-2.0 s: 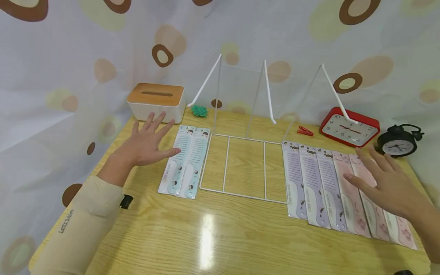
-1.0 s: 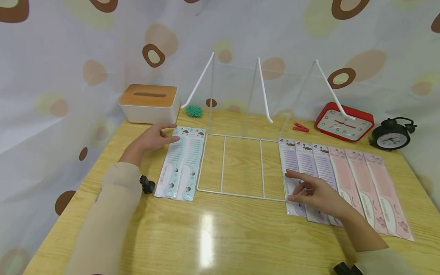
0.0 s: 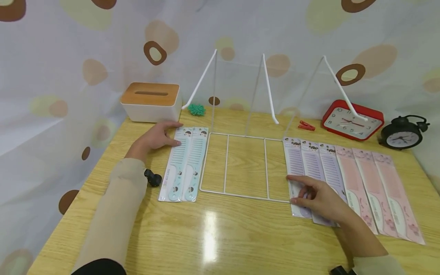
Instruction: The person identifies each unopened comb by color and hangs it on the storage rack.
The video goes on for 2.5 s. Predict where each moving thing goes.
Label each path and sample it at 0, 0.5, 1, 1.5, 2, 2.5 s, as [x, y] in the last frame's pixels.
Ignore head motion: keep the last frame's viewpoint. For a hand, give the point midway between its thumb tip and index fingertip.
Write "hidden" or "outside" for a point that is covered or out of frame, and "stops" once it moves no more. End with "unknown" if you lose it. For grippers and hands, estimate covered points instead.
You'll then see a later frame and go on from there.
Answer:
packaged light blue comb: [177, 163] [179, 176] [181, 165] [183, 158] [189, 152] [208, 120]
left hand: [188, 134] [182, 133] [180, 127] [179, 112] [187, 107] [202, 85]

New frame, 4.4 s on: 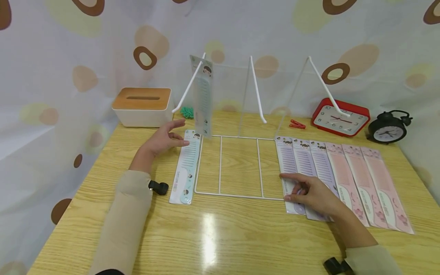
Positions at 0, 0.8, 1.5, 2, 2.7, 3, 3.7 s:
packaged light blue comb: [186, 167] [186, 167] [182, 174] [183, 156] [181, 154] [186, 138] [192, 114]
left hand: [193, 131] [196, 138] [187, 129] [171, 123] [176, 111] [186, 102] [197, 82]

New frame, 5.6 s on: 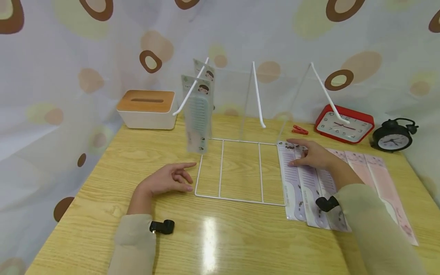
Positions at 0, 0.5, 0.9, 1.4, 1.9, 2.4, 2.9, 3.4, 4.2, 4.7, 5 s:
packaged purple comb: [291, 180] [291, 180] [291, 179] [295, 176] [297, 180] [267, 186] [259, 171] [248, 151] [241, 109] [245, 106] [245, 106]
right hand: [289, 152] [289, 150] [292, 140] [301, 130] [322, 133] [296, 141] [279, 123] [270, 105] [265, 77] [273, 104] [285, 129]

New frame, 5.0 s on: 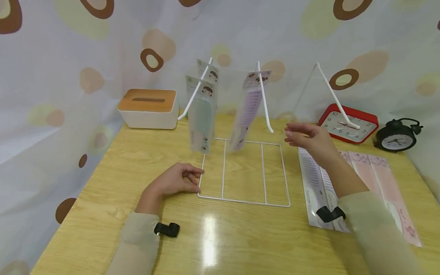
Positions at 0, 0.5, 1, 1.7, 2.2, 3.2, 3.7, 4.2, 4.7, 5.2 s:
packaged purple comb: [313, 186] [313, 186] [322, 184] [324, 182] [338, 168] [284, 178] [272, 176] [262, 134] [255, 128] [251, 120]
right hand: [288, 129] [304, 149] [310, 147] [332, 133] [361, 131] [299, 131] [284, 127] [274, 95] [275, 93] [280, 125]

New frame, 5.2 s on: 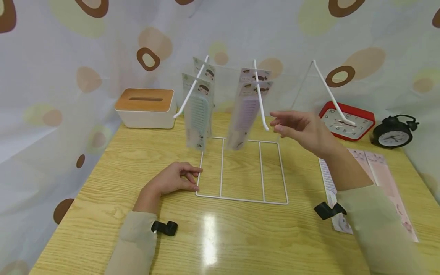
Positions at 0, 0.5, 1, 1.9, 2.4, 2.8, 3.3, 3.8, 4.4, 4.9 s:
packaged purple comb: [331, 187] [331, 187] [331, 187] [333, 187] [306, 173] [309, 170] [297, 179] [269, 174] [255, 149] [254, 142]
right hand: [277, 123] [303, 141] [317, 151] [324, 137] [332, 130] [337, 127] [320, 138] [281, 130] [267, 107] [268, 104]

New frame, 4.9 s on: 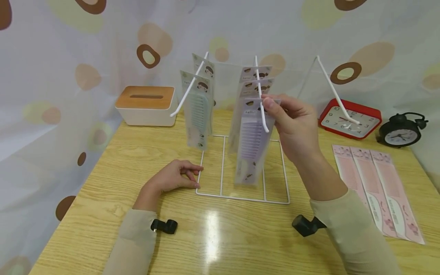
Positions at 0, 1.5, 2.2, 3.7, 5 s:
packaged pink comb: [351, 180] [351, 180] [351, 180] [342, 173] hidden
right hand: [269, 102] [333, 137] [340, 148] [372, 123] unknown

